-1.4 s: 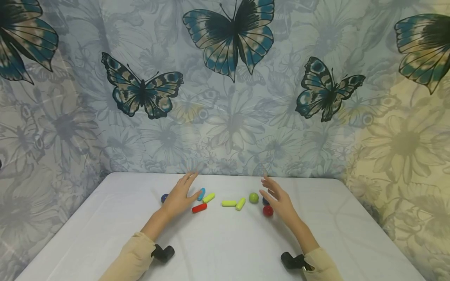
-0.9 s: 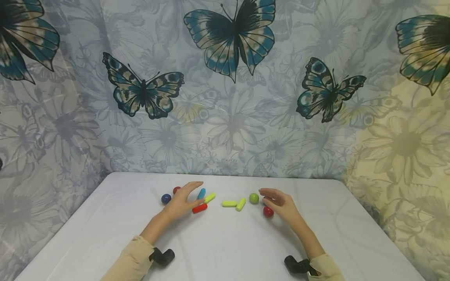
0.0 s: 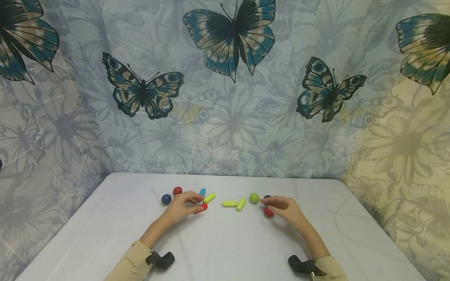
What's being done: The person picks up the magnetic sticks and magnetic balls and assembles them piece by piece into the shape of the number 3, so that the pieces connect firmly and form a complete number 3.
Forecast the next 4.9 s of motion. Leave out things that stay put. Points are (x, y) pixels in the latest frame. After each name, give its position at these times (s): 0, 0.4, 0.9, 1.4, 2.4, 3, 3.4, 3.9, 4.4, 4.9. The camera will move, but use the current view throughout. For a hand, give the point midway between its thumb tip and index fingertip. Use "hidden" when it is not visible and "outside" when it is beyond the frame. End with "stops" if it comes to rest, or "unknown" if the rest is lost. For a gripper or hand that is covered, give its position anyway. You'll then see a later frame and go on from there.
red magnetic stick: (201, 208) (200, 207) (200, 207) (200, 207) (212, 211) (222, 214) (226, 216) stops
left hand: (209, 204) (208, 207) (208, 209) (207, 209) (220, 212) (230, 215) (234, 217) (237, 219) stops

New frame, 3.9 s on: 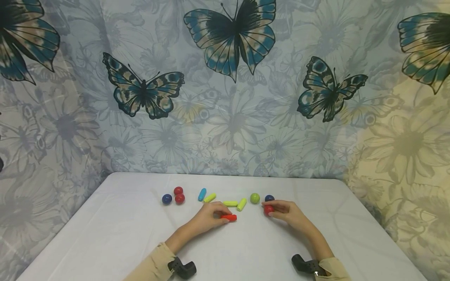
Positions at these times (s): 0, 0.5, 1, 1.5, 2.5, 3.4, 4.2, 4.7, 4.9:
red magnetic ball: (269, 210) (269, 210) (266, 209) (261, 210) (249, 213) (244, 215) stops
right hand: (272, 210) (272, 209) (270, 210) (264, 210) (253, 213) (248, 216) stops

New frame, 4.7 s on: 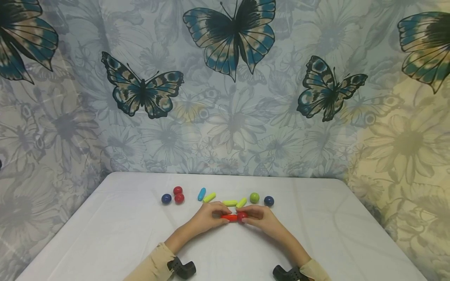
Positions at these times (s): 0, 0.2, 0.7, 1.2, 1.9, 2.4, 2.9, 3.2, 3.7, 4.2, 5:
dark blue magnetic ball: (166, 199) (166, 199) (166, 199) (166, 199) (166, 199) (166, 197) (167, 195) (171, 193) (184, 196) (197, 201) (212, 212)
left hand: (237, 218) (232, 213) (213, 196) (191, 188) (175, 192) (174, 195) (173, 193) (177, 191) (190, 194) (203, 199) (219, 212)

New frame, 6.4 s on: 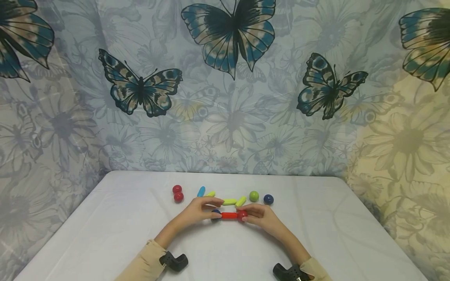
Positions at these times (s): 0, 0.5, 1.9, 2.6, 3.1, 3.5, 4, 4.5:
right hand: (246, 215) (246, 215) (252, 205) (249, 201) stops

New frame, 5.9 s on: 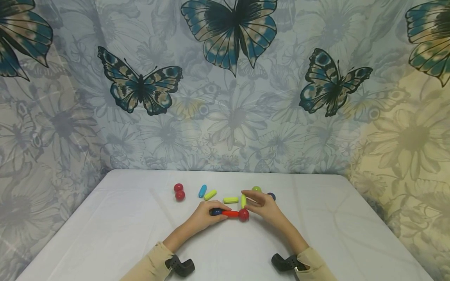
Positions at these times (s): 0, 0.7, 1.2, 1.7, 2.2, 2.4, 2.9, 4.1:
right hand: (249, 200) (250, 200) (252, 195) (256, 188) (256, 189) (256, 190) stops

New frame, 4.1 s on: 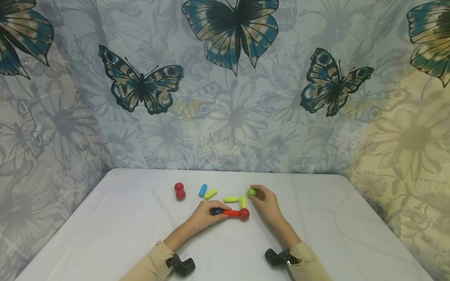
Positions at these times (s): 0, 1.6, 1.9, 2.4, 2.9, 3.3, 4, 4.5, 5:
green magnetic ball: (252, 193) (246, 186) (245, 187) (244, 189) (244, 189) (243, 190) stops
right hand: (257, 193) (252, 186) (251, 186) (250, 188) (249, 189) (249, 190) (249, 191) (249, 190) (246, 187)

